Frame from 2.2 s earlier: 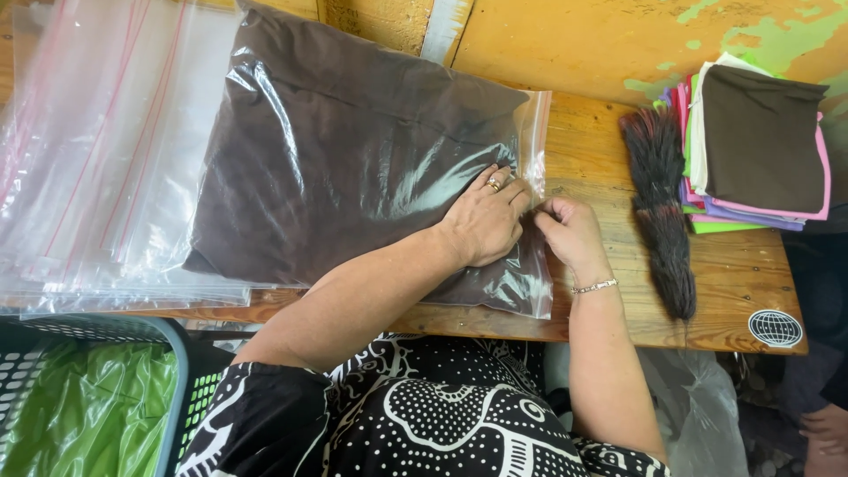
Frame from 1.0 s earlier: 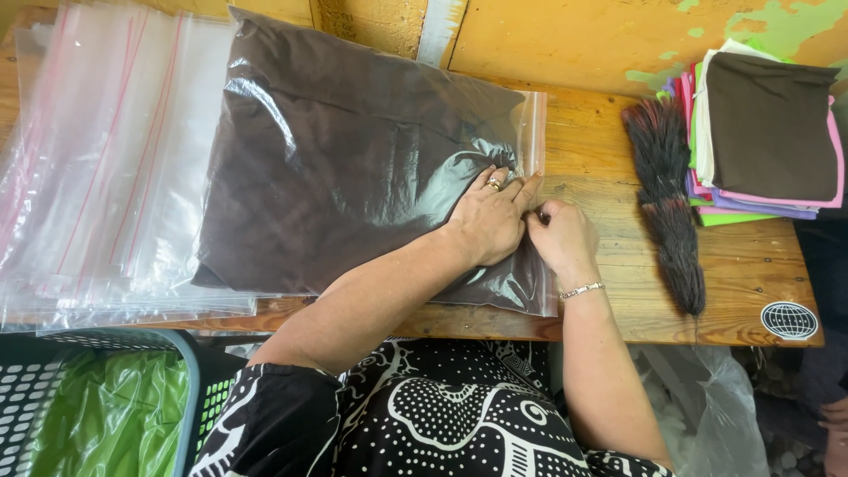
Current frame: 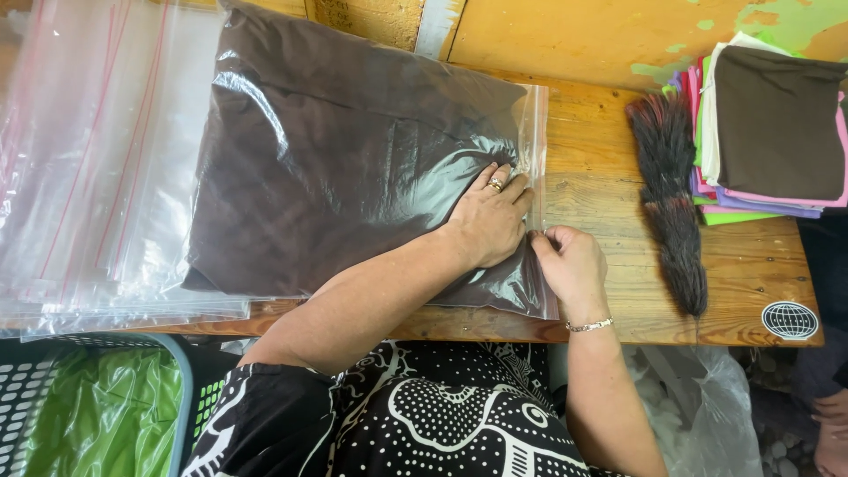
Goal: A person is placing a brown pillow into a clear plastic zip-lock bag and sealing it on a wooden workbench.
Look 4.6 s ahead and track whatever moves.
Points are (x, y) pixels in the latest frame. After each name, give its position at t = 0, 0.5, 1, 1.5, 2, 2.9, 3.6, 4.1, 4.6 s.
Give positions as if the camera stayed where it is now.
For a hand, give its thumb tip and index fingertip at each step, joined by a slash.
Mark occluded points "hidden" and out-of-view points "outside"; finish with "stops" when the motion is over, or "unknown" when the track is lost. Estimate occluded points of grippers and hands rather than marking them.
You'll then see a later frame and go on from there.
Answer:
left hand: (520, 220)/(530, 192) (518, 220)/(529, 191) (517, 220)/(526, 190) (517, 220)/(529, 188) (529, 230)/(532, 205) (560, 265)/(534, 229) (546, 284)/(526, 248) stops
right hand: (536, 237)/(534, 242) (534, 275)/(536, 280) (539, 307)/(543, 323) (538, 308)/(538, 324) (538, 314)/(552, 339) (563, 255)/(541, 212) (543, 155)/(531, 120) (557, 197)/(531, 156) (552, 173)/(526, 137)

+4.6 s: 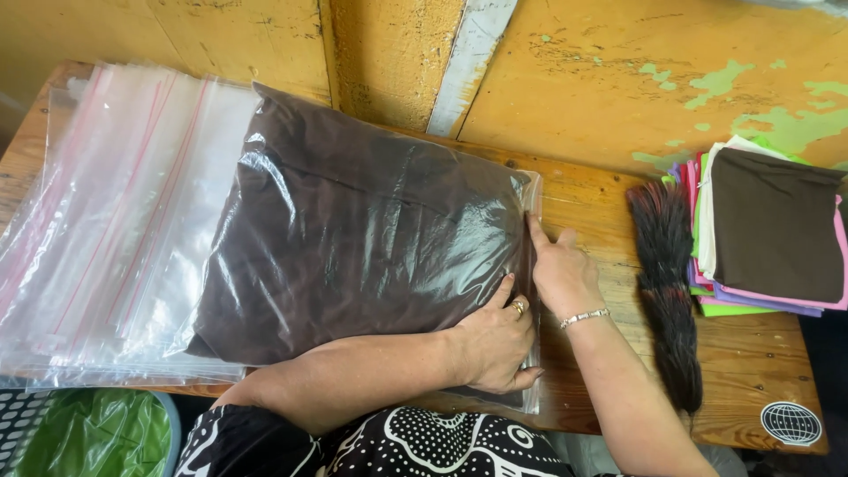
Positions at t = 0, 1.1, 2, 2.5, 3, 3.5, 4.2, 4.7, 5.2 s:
left hand: (539, 375)/(520, 331) (542, 327)/(537, 315) (572, 274)/(532, 248) (561, 280)/(534, 245) (558, 281)/(534, 247) (552, 280)/(538, 242) (552, 265)/(534, 236) stops
right hand: (551, 255)/(529, 216) (548, 248)/(554, 233) (531, 274)/(536, 257) (528, 334)/(526, 307) (523, 385)/(521, 353) (528, 418)/(538, 393) (529, 377)/(534, 371) (538, 387)/(533, 408) (540, 389)/(545, 410)

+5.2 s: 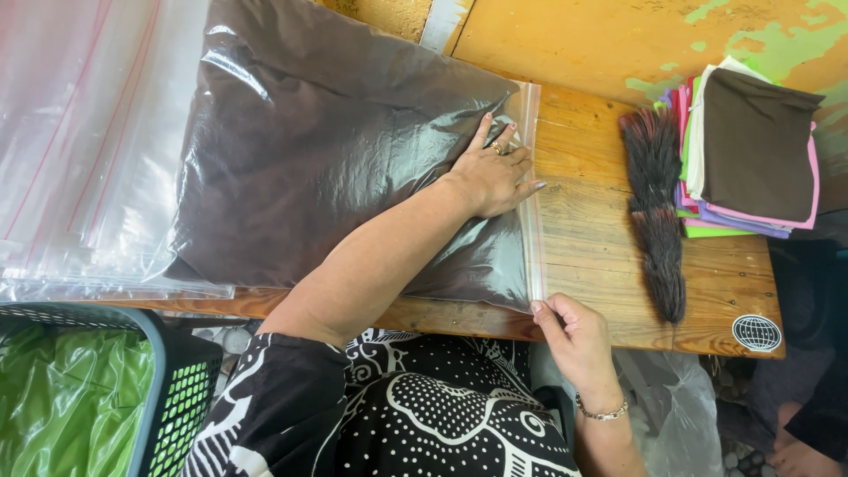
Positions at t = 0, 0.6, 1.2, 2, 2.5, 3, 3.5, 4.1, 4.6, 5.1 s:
left hand: (547, 184)/(532, 159) (536, 197)/(537, 154) (521, 185)/(529, 163) (538, 224)/(548, 135) (531, 228)/(553, 128) (532, 228)/(548, 134) (534, 229)/(548, 134) (539, 173)/(531, 122) (535, 184)/(543, 138) (548, 192)/(544, 139)
right hand: (536, 307)/(541, 326) (540, 282)/(535, 310) (529, 209)/(529, 215) (574, 292)/(564, 268) (557, 229)/(529, 208) (551, 164)/(549, 167) (545, 126)/(525, 91) (564, 187)/(545, 169) (545, 236)/(525, 215) (551, 314)/(528, 270)

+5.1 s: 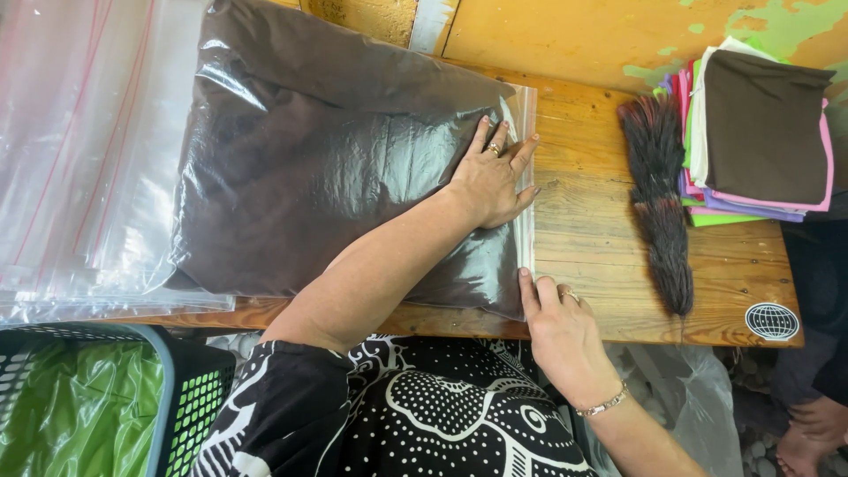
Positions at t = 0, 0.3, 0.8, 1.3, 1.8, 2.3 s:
left hand: (542, 190)/(537, 137) (539, 199)/(536, 141) (527, 194)/(533, 146) (531, 196)/(530, 148) (535, 196)/(533, 146) (570, 144)/(560, 126)
right hand: (551, 313)/(526, 270) (550, 340)/(526, 302) (544, 242)/(524, 213) (540, 304)/(522, 267) (530, 346)/(520, 310) (513, 278)/(512, 261)

